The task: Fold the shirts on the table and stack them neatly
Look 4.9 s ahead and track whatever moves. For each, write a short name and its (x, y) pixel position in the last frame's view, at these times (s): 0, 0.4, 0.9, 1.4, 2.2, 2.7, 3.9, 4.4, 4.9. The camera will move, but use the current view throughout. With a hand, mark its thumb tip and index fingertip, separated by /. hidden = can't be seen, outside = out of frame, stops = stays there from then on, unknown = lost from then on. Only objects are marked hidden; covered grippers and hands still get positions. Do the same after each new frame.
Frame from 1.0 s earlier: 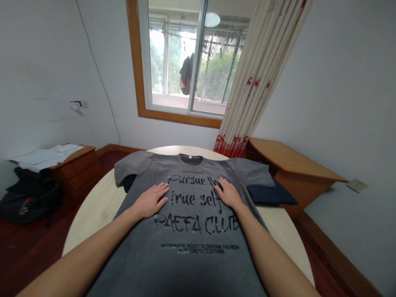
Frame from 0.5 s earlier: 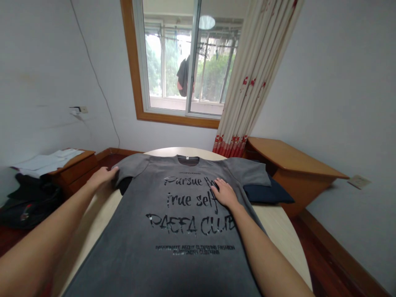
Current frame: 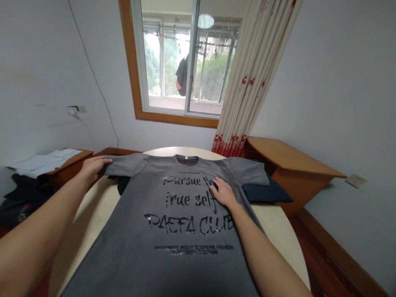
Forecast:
left hand: (115, 155)/(113, 155) (154, 158)/(152, 158) (151, 163)/(149, 160) unknown
right hand: (211, 186)/(213, 180) (211, 186)/(212, 181) (211, 186)/(213, 181) (211, 186)/(212, 181) (211, 186)/(212, 181) (211, 186)/(212, 181) (254, 169)/(257, 167) (216, 184)/(215, 183) (208, 179)/(212, 175)

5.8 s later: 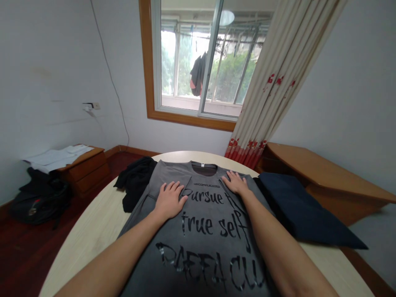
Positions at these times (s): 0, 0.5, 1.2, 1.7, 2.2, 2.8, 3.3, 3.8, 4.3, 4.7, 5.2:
gray printed T-shirt: (205, 262) (205, 262) (205, 262) (205, 262) (205, 282) (215, 280) (215, 259) (217, 265) (219, 270) (219, 270) (213, 263)
right hand: (222, 177)/(227, 172) (220, 175)/(226, 171) (212, 231)/(217, 215) (220, 245)/(220, 228) (220, 246)/(220, 230) (220, 248)/(219, 233) outside/(178, 281) outside outside (230, 225)/(231, 206) (230, 219)/(232, 206)

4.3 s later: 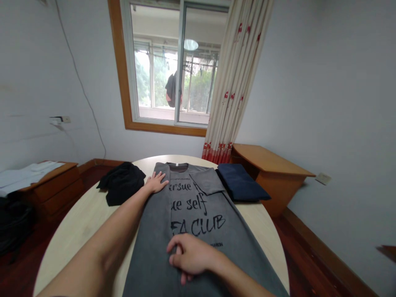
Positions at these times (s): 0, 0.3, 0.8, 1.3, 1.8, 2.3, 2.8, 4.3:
gray printed T-shirt: (184, 228) (184, 228) (182, 227) (180, 227) (175, 210) stops
right hand: (171, 257)/(165, 250) (194, 201)/(196, 190) (196, 199)/(198, 190) unknown

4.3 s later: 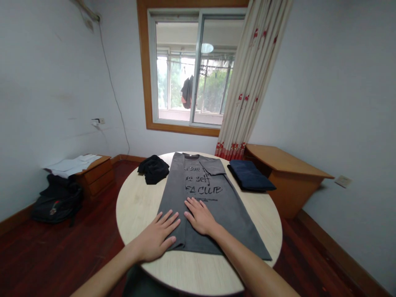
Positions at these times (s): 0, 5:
left hand: (176, 239)/(183, 221) (209, 220)/(214, 219)
right hand: (186, 212)/(184, 202) (203, 158)/(204, 157)

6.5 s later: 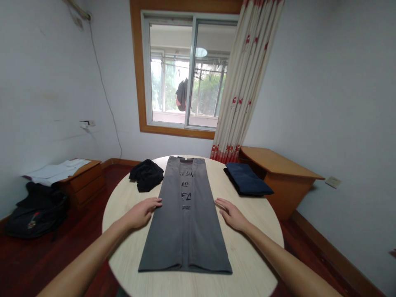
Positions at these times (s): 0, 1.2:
gray printed T-shirt: (187, 197) (192, 182)
left hand: (152, 212)/(162, 206) (173, 169)/(173, 177)
right hand: (219, 210)/(213, 201) (220, 175)/(220, 180)

